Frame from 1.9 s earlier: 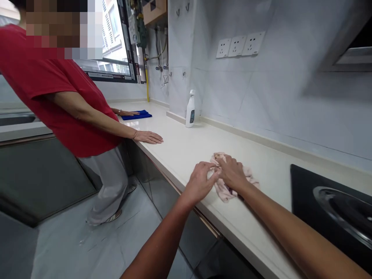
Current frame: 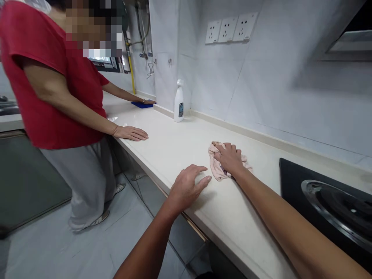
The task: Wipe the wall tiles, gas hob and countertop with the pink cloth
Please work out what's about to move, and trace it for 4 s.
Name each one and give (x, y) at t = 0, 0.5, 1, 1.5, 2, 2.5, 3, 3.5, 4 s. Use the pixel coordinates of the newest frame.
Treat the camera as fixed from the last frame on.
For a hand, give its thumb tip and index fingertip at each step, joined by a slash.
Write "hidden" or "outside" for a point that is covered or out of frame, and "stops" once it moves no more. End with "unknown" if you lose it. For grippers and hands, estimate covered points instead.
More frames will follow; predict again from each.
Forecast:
pink cloth: (228, 161) (229, 195) (235, 209) (237, 213) (206, 180) (199, 151) (198, 161) (195, 196) (191, 190)
left hand: (208, 177)/(208, 171) (204, 172)/(203, 169) (216, 183)/(215, 168) (248, 211)/(244, 196) (210, 174)/(209, 165) (206, 146)/(201, 142) (203, 157)/(198, 152) (200, 189)/(193, 179) (195, 180)/(192, 170)
right hand: (218, 154)/(216, 148) (211, 182)/(209, 171) outside/(229, 268) outside/(259, 250) outside/(284, 275) outside/(275, 269) outside/(279, 270) outside/(279, 269) outside/(280, 270)

